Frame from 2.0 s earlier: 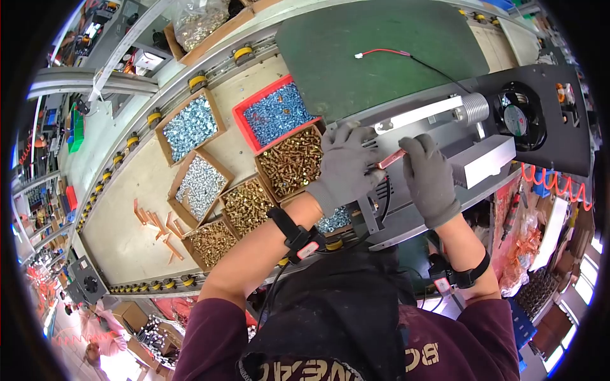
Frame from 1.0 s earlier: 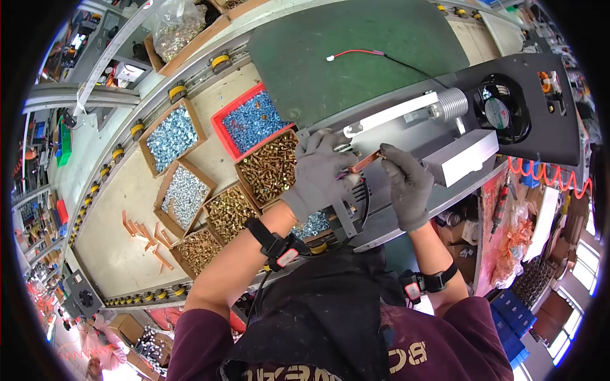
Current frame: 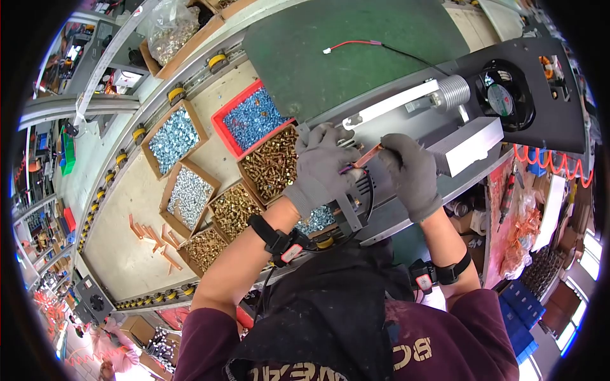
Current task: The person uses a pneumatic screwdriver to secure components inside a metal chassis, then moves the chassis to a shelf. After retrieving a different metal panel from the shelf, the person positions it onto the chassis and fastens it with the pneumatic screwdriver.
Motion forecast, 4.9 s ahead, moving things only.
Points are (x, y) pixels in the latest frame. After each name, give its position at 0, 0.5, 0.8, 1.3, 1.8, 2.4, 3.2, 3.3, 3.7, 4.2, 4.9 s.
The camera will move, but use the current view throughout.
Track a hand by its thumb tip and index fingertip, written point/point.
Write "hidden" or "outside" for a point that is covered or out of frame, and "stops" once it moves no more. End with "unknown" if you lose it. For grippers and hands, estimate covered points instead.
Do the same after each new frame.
copper busbar strip: (368, 156) (360, 156) (365, 154) (359, 161) (348, 121) (341, 123) (347, 118) (346, 119) (341, 124) stops
red pneumatic driver: (508, 197) (508, 197) (508, 197) (508, 197) (508, 197) (508, 197) (508, 197) (508, 197) (515, 185) hidden (446, 102)
left hand: (357, 176)/(358, 159) (347, 173)/(349, 161) (356, 168)/(350, 156) (352, 173)/(355, 157) (342, 132)/(343, 124) (352, 123)/(340, 122) (347, 126)/(341, 119) (348, 125)/(338, 120) (285, 192)/(276, 189) (306, 220)/(301, 210) (321, 212)/(322, 195)
right hand: (386, 153)/(388, 142) (365, 151)/(362, 138) (383, 159)/(387, 153) (365, 163)/(373, 159) (386, 99)/(378, 117) (373, 103)/(367, 114) (490, 203)/(482, 195) (503, 194)/(508, 191) (507, 188)/(506, 191) unknown

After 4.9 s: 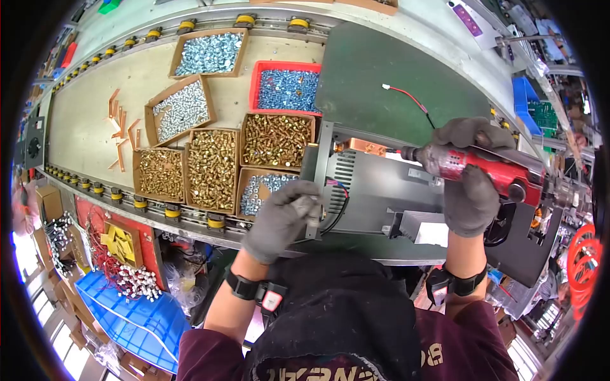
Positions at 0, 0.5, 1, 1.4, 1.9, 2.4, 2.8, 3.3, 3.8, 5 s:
red pneumatic driver: (486, 173) (475, 167) (463, 176) (454, 184) (454, 178) (453, 172) (454, 171) (456, 170) (454, 174) (459, 184)
left hand: (306, 200)/(315, 188) (369, 157)/(375, 154) (363, 157)/(373, 157) (367, 161)/(375, 156) (369, 158)/(377, 155) (368, 154)/(376, 155) (370, 155)/(374, 154) (376, 155)/(376, 156) (370, 165)/(379, 158) (355, 153)/(363, 149)
right hand: (469, 175)/(480, 130) (452, 169)/(466, 130) (432, 177)/(451, 141) (415, 183)/(433, 155) (408, 175)/(425, 151) (409, 165)/(430, 135) (411, 162)/(433, 139) (418, 166)/(435, 135) (408, 163)/(427, 141) (417, 180)/(437, 144)

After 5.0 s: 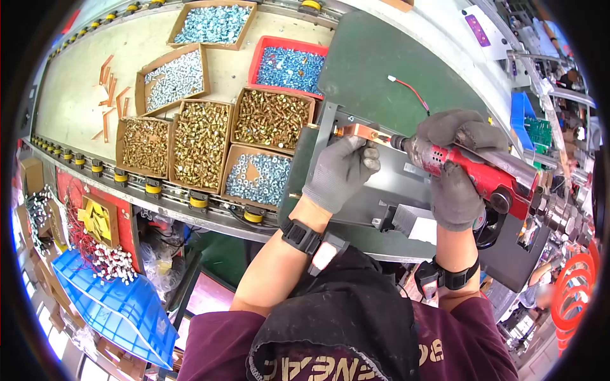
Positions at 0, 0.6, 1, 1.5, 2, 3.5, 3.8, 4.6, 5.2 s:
red pneumatic driver: (481, 175) (459, 172) (456, 173) (454, 164) (478, 143) (415, 291) hidden hidden hidden
left hand: (359, 138)/(368, 135) (365, 132)/(368, 135) (355, 137)/(366, 138) (355, 136)/(367, 137) (340, 161)/(352, 168) (220, 156)/(222, 147) (218, 184)/(220, 173) (365, 150)/(359, 107) (375, 130)/(352, 101)
right hand: (441, 166)/(462, 132) (422, 163)/(446, 131) (419, 157)/(444, 131) (414, 142)/(432, 124) (432, 131)/(449, 126) (409, 289)/(421, 289) (432, 283)/(439, 279) unknown

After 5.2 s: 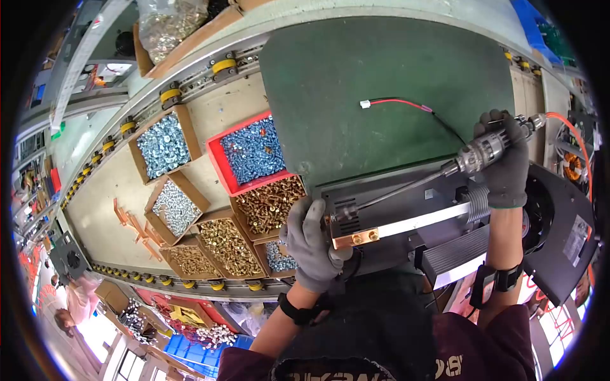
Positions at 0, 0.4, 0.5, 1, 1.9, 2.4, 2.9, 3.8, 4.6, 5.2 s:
copper busbar strip: (356, 238) (356, 238) (356, 238) (356, 238) (356, 238) (356, 238) (513, 135) hidden hidden hidden
dark metal chassis with fan: (453, 233) (453, 233) (453, 233) (453, 233) (453, 233) (409, 226) (469, 200) (437, 331) (441, 365) hidden
silver pneumatic screwdriver with long bit: (481, 152) (461, 160) (461, 160) (454, 146) hidden hidden hidden hidden hidden hidden
left hand: (350, 242)/(318, 201) (342, 227)/(319, 201) (341, 227)/(320, 202) (359, 238)/(322, 206) (338, 260)/(306, 237) (337, 289)/(307, 265) (454, 270)/(482, 239) (401, 365)/(390, 367) outside unknown
right hand: (509, 119)/(501, 115) (471, 130)/(468, 134) (469, 130)/(467, 135) (467, 124)/(463, 128) unknown

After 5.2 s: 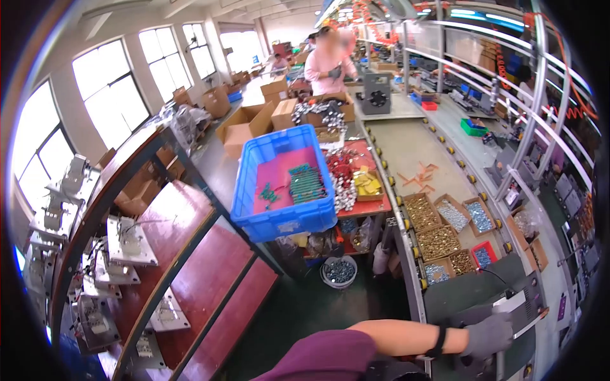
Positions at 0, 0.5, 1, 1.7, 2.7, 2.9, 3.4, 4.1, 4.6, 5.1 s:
silver metal panel with electronic components: (131, 241) (131, 241) (131, 241) (154, 224) (164, 243) (178, 236) (241, 220) (299, 255) (531, 299) (554, 284)

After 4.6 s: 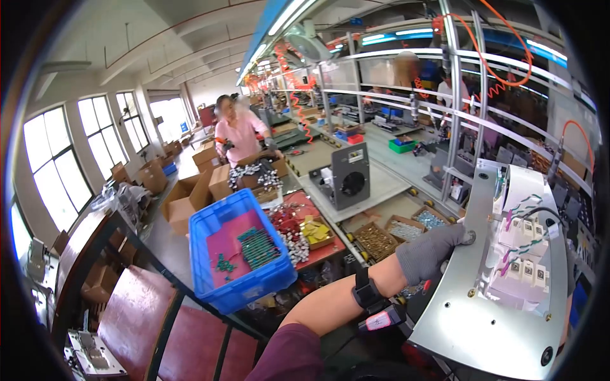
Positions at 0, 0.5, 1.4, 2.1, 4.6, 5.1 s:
silver metal panel with electronic components: (505, 267) (526, 242) (515, 268) (510, 272) hidden (506, 266)
left hand: (472, 232)/(479, 240) (511, 216)/(511, 225) (503, 257)/(499, 261) (495, 261)/(488, 265) unknown
right hand: (538, 259)/(528, 261) (559, 240)/(554, 241) (541, 267)/(537, 270) (532, 273)/(530, 276) unknown

